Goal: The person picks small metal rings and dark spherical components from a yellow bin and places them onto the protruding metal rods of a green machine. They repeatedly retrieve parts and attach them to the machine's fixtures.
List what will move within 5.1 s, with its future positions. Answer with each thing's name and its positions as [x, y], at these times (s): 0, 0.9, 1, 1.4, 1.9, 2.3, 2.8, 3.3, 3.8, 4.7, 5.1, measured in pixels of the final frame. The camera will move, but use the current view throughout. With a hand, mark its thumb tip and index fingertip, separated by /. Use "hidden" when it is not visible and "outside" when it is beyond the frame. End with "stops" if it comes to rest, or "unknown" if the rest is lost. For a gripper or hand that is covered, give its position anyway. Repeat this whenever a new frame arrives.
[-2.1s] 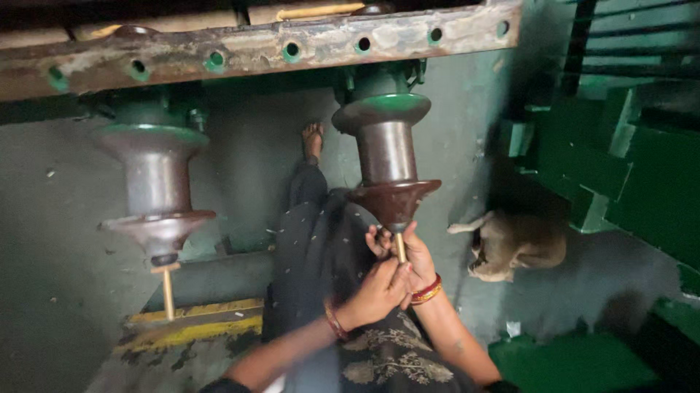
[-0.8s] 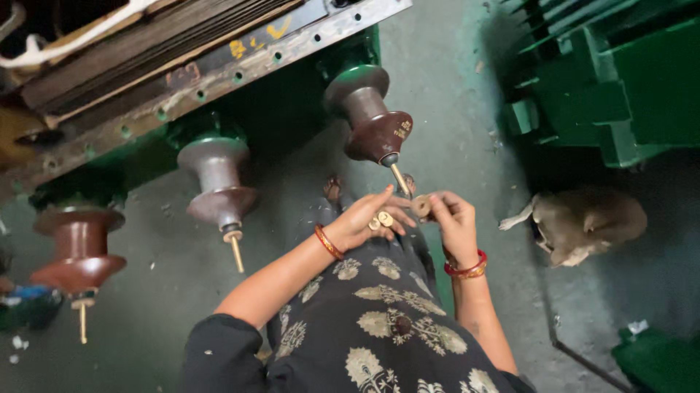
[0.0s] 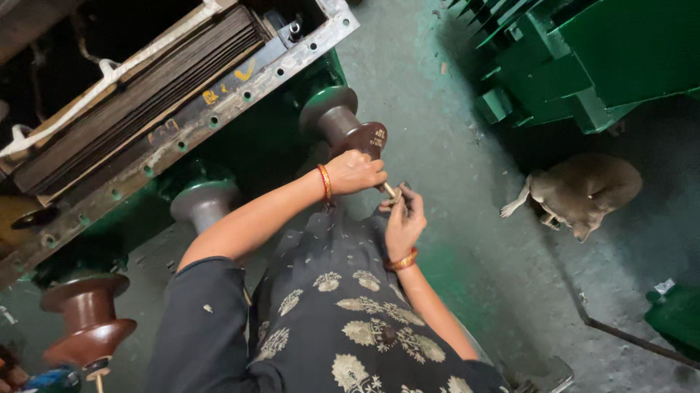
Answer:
left hand: [379, 180]/[376, 177] [375, 197]/[380, 192] [375, 197]/[377, 193] [363, 201]/[369, 197] [349, 197]/[358, 192] [332, 185]/[354, 180] [333, 180]/[357, 175] [344, 193]/[357, 188] [350, 193]/[362, 189] [351, 188]/[359, 185] [360, 178]/[368, 166]
right hand: [398, 195]/[401, 183] [399, 199]/[391, 209] [400, 197]/[391, 211] [371, 219]/[391, 222] [359, 210]/[361, 222] [337, 199]/[348, 203] [346, 177]/[340, 194] [356, 210]/[363, 213] [360, 199]/[362, 208] [364, 196]/[366, 207] [376, 191]/[378, 202]

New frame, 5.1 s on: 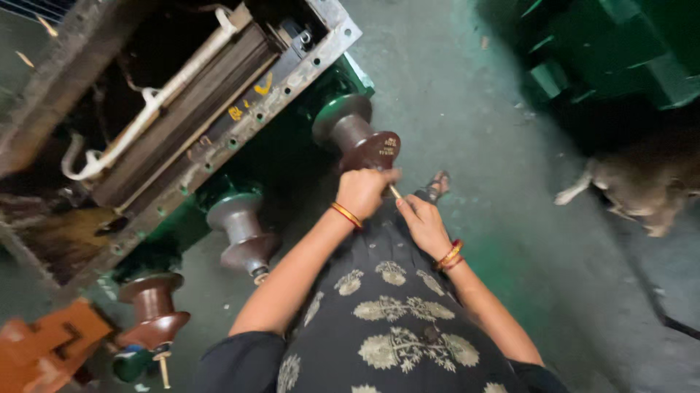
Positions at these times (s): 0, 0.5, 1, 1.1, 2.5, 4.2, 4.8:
bunch of small brass nuts and washers: hidden hidden hidden [387, 208] outside hidden hidden
left hand: [382, 188]/[391, 174] [405, 167]/[421, 176] [394, 174]/[408, 180] [388, 181]/[398, 179] outside [408, 327]/[421, 321] [294, 362]/[299, 351]
right hand: [400, 201]/[404, 210] [415, 184]/[418, 188] [399, 195]/[408, 198] [406, 200]/[416, 196] [307, 384]/[300, 369] [214, 365]/[213, 359] outside

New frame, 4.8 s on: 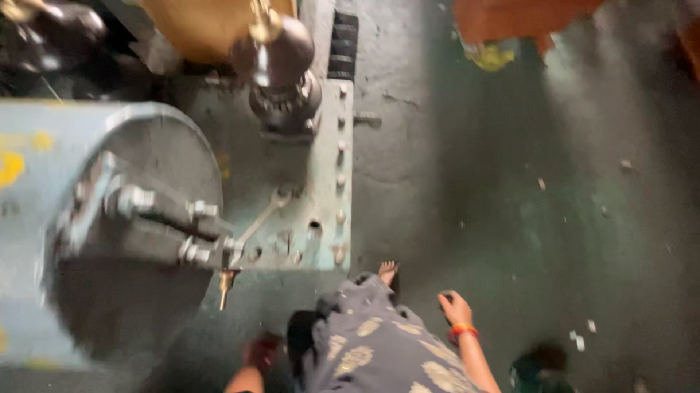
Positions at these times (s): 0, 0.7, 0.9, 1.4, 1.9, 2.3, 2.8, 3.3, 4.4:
yellow plastic parts bin: [208, 27] [208, 27] [208, 27] outside [257, 14] [247, 2] outside [270, 32] [230, 33]
left hand: [281, 332]/[276, 334] [386, 176]/[369, 166] [398, 119]/[373, 100] [345, 53]/[311, 30] [337, 44]/[327, 43] [332, 40]/[324, 36] [331, 30]/[330, 28] [327, 48]/[324, 46] [342, 47]/[328, 57]
right hand: [431, 283]/[436, 283] [443, 96]/[452, 63] [370, 6]/outside [309, 28]/[298, 16] [354, 3]/[328, 11] [283, 7]/[282, 8] [286, 33]/[285, 45] [220, 5]/[209, 29] [357, 34]/[334, 46]

